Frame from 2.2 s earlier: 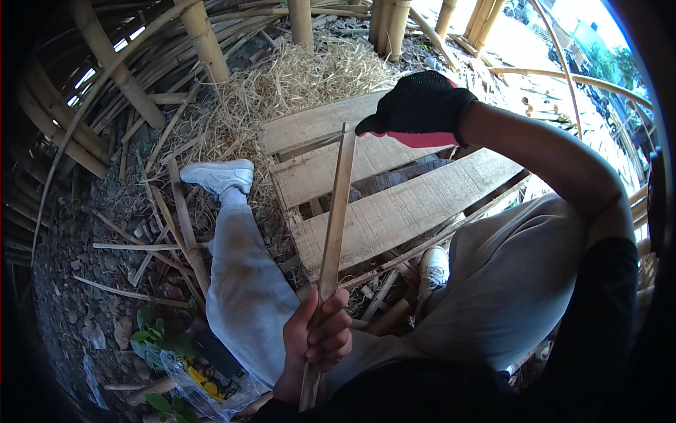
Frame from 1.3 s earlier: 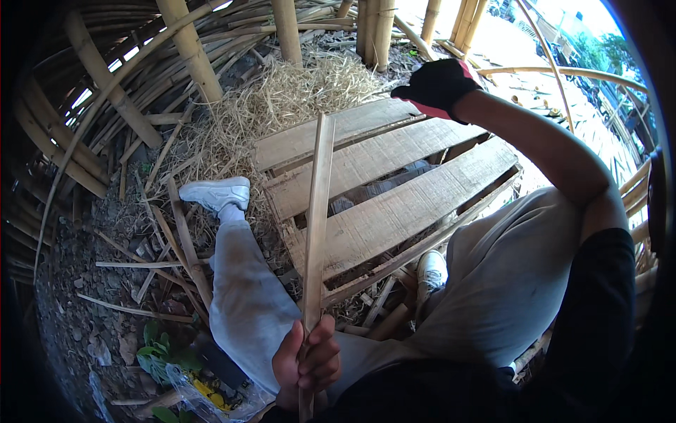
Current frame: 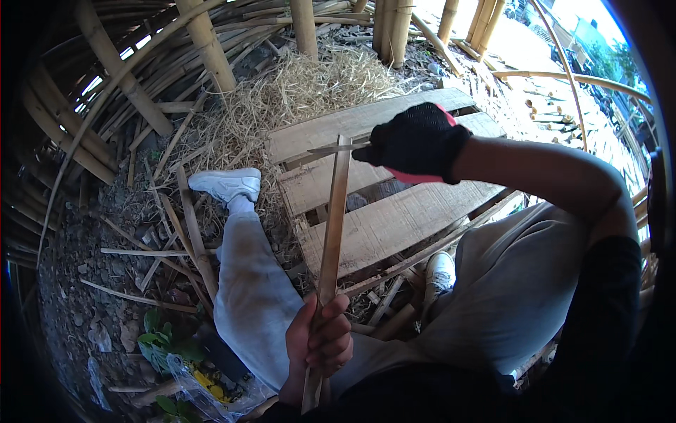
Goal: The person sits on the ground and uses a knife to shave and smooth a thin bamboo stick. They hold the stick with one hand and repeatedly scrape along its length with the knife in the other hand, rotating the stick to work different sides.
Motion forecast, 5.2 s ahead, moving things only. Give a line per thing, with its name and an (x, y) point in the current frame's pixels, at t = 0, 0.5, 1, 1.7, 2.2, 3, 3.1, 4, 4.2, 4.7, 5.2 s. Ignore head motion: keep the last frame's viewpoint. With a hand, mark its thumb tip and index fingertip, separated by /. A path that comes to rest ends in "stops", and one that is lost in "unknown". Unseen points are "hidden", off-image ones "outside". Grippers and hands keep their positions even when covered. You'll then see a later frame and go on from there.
thin bamboo strip: (328, 270) (330, 267) (331, 269) (337, 268) (322, 263) (336, 271) (331, 273) (320, 272) (323, 268) (302, 268) (311, 266)
small knife: (354, 147) (342, 245) (358, 145) (392, 116) (338, 258) (344, 280) (342, 234) (336, 239) (343, 266) (320, 265) (320, 266)
left hand: (308, 295)/(323, 316) (305, 298)/(320, 320) (310, 296)/(323, 319) (311, 300)/(326, 323) (298, 300)/(323, 305) (311, 308)/(337, 311) (311, 306)/(336, 309) (310, 299)/(319, 310) (307, 302)/(314, 312) (298, 304)/(302, 317) (298, 305)/(304, 319)
right hand: (360, 173)/(377, 168) (359, 235)/(382, 217) (362, 176)/(384, 172) (389, 134)/(410, 132) (358, 257)/(364, 240) (371, 266)/(372, 255) (370, 238)/(372, 227) (363, 239)/(362, 231) (367, 244)/(363, 233) (351, 245)/(349, 233) (340, 252)/(341, 238)

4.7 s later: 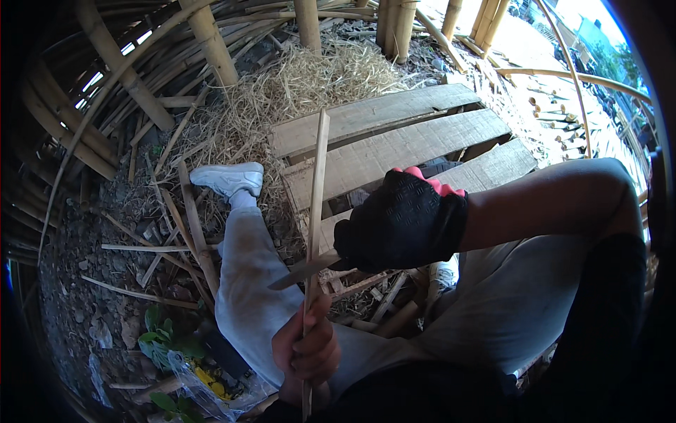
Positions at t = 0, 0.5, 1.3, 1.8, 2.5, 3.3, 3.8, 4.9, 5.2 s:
thin bamboo strip: (312, 262) (321, 261) (328, 261) (315, 259) (333, 264) (317, 253) (333, 261) (332, 266) (325, 265)
small knife: (330, 259) (331, 261) (379, 115) (359, 163) (348, 183) (417, 91) (344, 267) (358, 186) (365, 175)
left hand: (306, 299)/(310, 313) (306, 300)/(312, 315) (313, 302)/(318, 317) (306, 292)/(312, 304) (321, 293)/(329, 306) (302, 299)/(308, 314) (307, 298)/(332, 305) (312, 296)/(331, 304) (309, 291)/(325, 298)
right hand: (363, 240)/(361, 228) (352, 247)/(352, 233) (390, 135)/(408, 130) (380, 169)/(386, 151) (367, 206)/(374, 195) (412, 95)/(425, 94) (360, 270)/(373, 250) (377, 199)/(386, 185) (381, 183)/(391, 169)

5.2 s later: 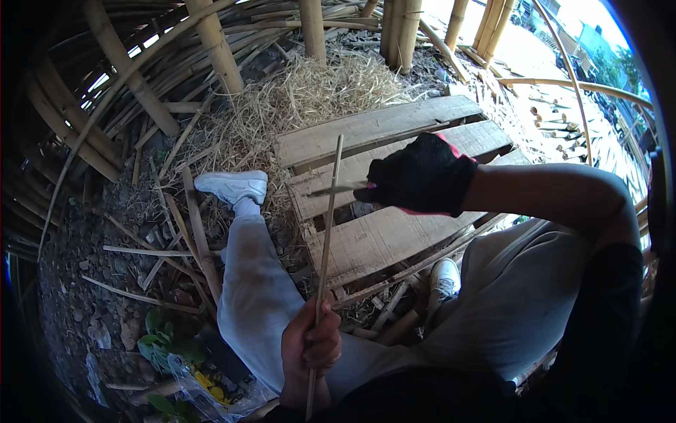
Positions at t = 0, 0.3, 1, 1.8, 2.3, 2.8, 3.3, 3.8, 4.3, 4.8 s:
thin bamboo strip: (323, 273) (336, 273) (315, 265) (323, 273) (334, 276) (310, 267) (311, 268) (326, 262) (303, 264) (322, 267)
small knife: (361, 186) (358, 187) (400, 129) (351, 177) (391, 115) (334, 232) (346, 136) (374, 115) (375, 122) (349, 145)
left hand: (308, 299)/(323, 304) (316, 302)/(332, 309) (300, 304)/(311, 311) (312, 302)/(316, 311) (321, 304)/(326, 309) (298, 306)/(303, 312) (301, 308)/(304, 317) (309, 305)/(314, 314) (291, 313)/(291, 320) (308, 318)/(309, 327)
right hand: (377, 194)/(386, 180) (376, 182)/(390, 168) (401, 143)/(408, 139) (365, 199)/(373, 184) (401, 119)/(416, 114) (358, 225)/(359, 200) (353, 159)/(371, 140) (380, 136)/(374, 125) (384, 136)/(376, 125) (361, 170)/(376, 159)

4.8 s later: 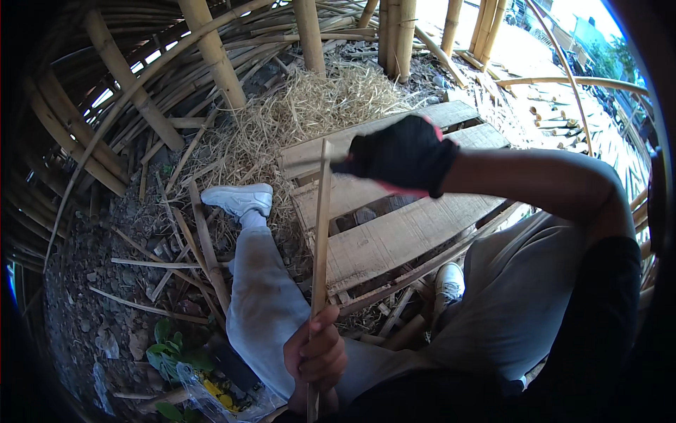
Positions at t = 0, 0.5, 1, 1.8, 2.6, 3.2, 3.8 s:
thin bamboo strip: (319, 278) (278, 277) (286, 275) (311, 277) (300, 280) stops
small knife: (340, 160) (358, 176) (389, 165) (390, 117) (414, 94) (351, 142) (344, 166)
left hand: (308, 328)/(309, 336) (278, 330)/(277, 336) (282, 329)/(283, 337) (304, 318)/(305, 324) (295, 316)/(295, 323) stops
right hand: (353, 183)/(368, 172) (379, 176)/(368, 161) (410, 154)/(402, 144) (401, 132)/(390, 110) (428, 109)/(416, 92) (376, 156)/(351, 139) (376, 162)/(344, 158)

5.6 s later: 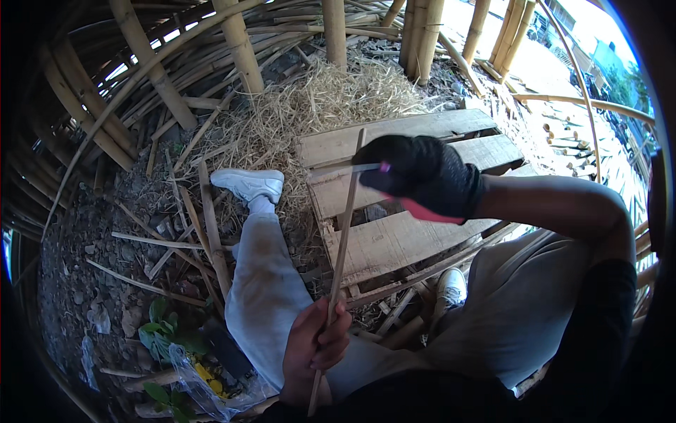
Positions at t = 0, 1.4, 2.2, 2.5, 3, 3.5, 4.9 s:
thin bamboo strip: (338, 271) (340, 254) (323, 250) (332, 243) (336, 248) (323, 249) (321, 254)
small knife: (370, 167) (359, 210) (348, 224) (349, 242) (351, 245) (350, 258) (345, 249)
left hand: (320, 299)/(341, 309) (322, 297)/(333, 310) (314, 299)/(310, 311) (316, 299)/(313, 311) (313, 286)/(335, 283) (310, 288)/(323, 302) (312, 289)/(327, 299)
right hand: (375, 183)/(374, 162) (385, 204)/(389, 196) (374, 223)/(380, 210) (374, 228)/(379, 215) (376, 245)/(380, 231) (357, 265)/(372, 247) (355, 234)/(370, 227)

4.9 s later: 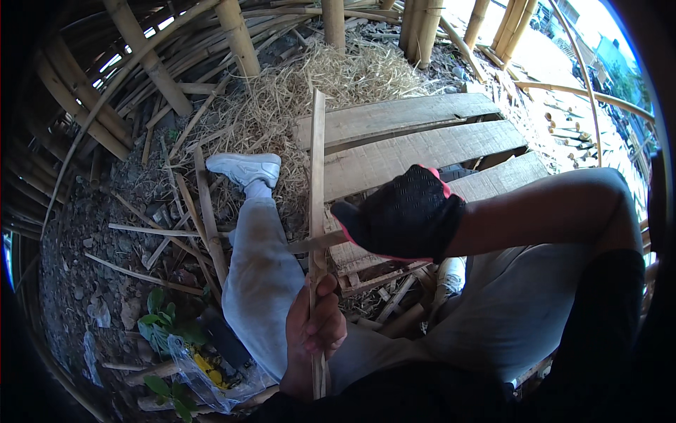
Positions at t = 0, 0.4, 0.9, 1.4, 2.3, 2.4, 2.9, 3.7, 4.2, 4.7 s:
thin bamboo strip: (317, 241) (318, 240) (334, 240) (322, 244) (333, 241) (312, 238) (336, 242) (333, 242) (343, 246) (350, 236)
small knife: (342, 237) (339, 232) (340, 217) (339, 184) (347, 240) (334, 270) (345, 237) (359, 181) (370, 149) (360, 238)
left hand: (309, 278)/(324, 290) (307, 284)/(322, 298) (315, 279)/(333, 292) (310, 283)/(322, 295) (323, 283)/(328, 289) (310, 290)/(316, 298) (318, 288)/(324, 297) (331, 288)/(337, 297) (332, 289)/(337, 301) (323, 289)/(348, 299)
right hand: (353, 221)/(369, 213) (341, 218)/(359, 212) (338, 213)/(383, 216) (347, 194)/(356, 189) (348, 218)/(365, 215) (339, 228)/(357, 228) (338, 199)/(366, 195) (360, 164)/(385, 179) (363, 145)/(397, 165) (371, 257)/(385, 228)

